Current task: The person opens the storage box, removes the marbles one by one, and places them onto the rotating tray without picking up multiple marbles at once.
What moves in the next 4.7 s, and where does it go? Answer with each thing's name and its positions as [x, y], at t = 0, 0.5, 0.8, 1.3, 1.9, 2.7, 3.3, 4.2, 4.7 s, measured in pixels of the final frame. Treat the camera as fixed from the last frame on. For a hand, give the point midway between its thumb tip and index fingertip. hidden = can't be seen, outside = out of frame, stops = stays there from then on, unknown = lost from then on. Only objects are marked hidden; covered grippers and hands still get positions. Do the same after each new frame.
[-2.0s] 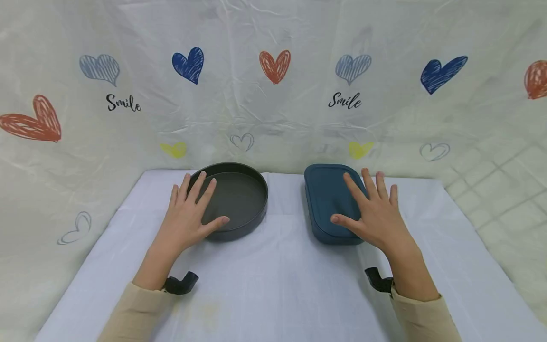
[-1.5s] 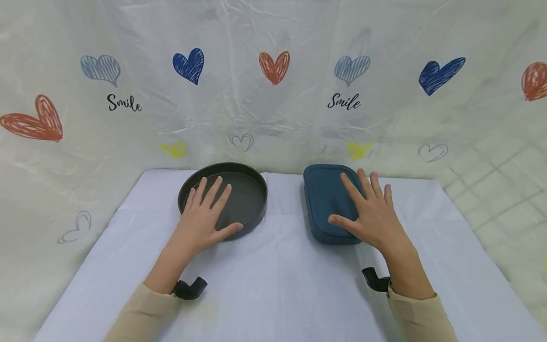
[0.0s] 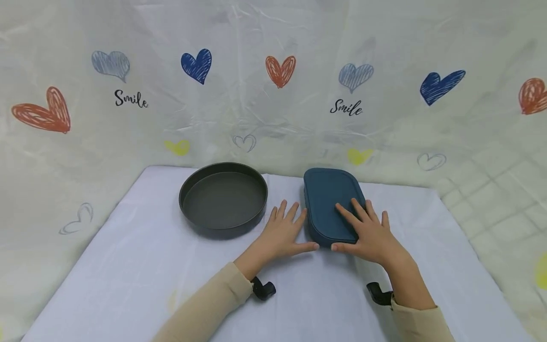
dark blue box lid: [334, 203] [334, 205] [335, 205] hidden hidden [335, 204] [336, 204] [340, 194] [343, 186]

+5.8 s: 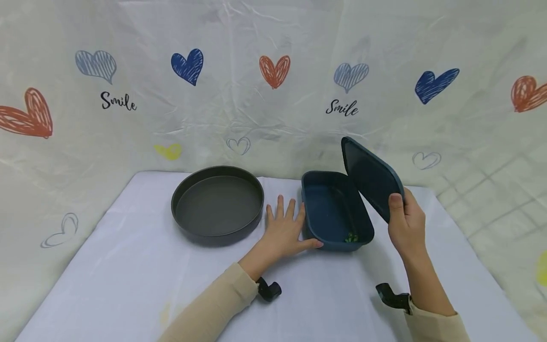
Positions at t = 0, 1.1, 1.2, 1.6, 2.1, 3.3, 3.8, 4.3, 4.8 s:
dark blue box lid: [372, 179] [395, 196] [395, 197] [396, 204] hidden [392, 217] stops
right hand: [399, 190] [444, 192] [448, 194] [439, 199] unknown

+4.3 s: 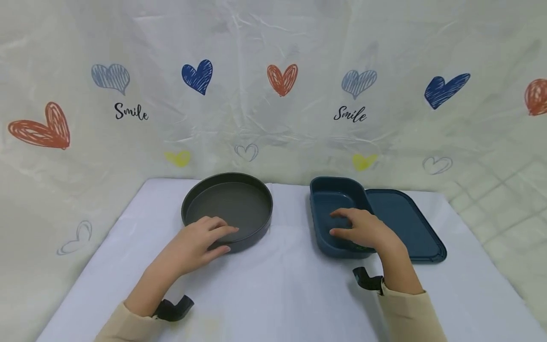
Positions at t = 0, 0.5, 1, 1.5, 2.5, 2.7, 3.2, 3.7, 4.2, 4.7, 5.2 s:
green glass marble: hidden hidden hidden hidden hidden hidden [309, 198] [280, 184] [263, 187] hidden hidden
left hand: [240, 242] [230, 244] stops
right hand: [338, 225] [333, 239] [335, 244] [334, 243] [330, 225] [329, 217] [316, 198] [288, 183] [271, 185] [250, 202] [246, 212]

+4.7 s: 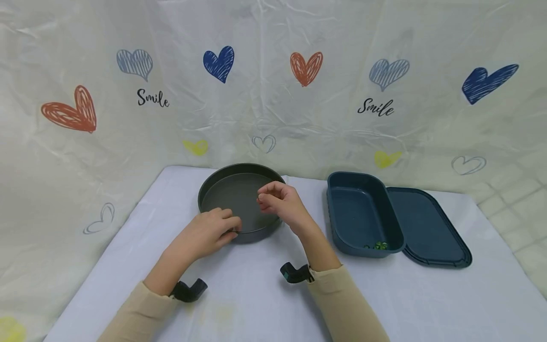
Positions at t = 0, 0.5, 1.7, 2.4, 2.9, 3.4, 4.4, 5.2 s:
right hand: [268, 195] [263, 205] [256, 225] [293, 200] [352, 210] [356, 230] [361, 240] [363, 240]

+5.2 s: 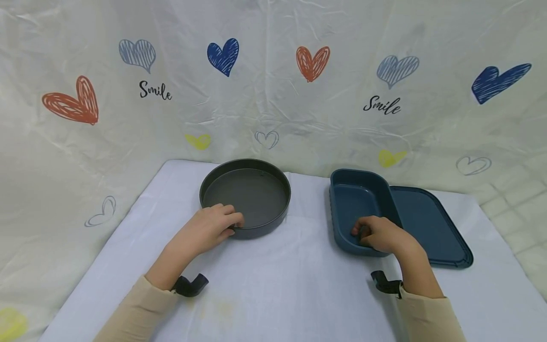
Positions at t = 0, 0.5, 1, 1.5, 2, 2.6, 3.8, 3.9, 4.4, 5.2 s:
green glass marble: hidden hidden hidden hidden hidden [351, 211] [282, 194] [277, 186] [254, 196] [245, 205]
right hand: [366, 239] [365, 238] [365, 234] [365, 233] [363, 223] [359, 212] [290, 195] [284, 190] [261, 192] [251, 207]

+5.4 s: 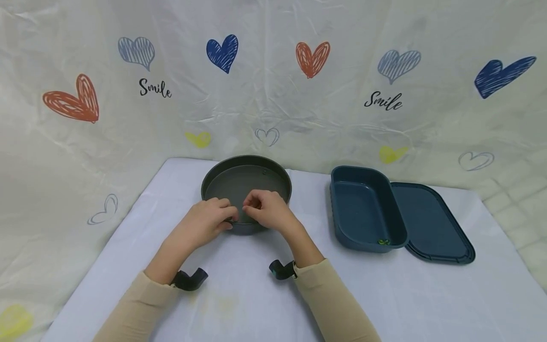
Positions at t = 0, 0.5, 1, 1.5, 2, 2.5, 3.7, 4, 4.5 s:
green glass marble: [244, 207] [243, 215] [243, 215] [241, 206] [240, 203] hidden hidden [227, 191] [227, 191]
right hand: [250, 209] [251, 217] [252, 216] [253, 208] [255, 206] [258, 196] [355, 201] [355, 209] [360, 222]

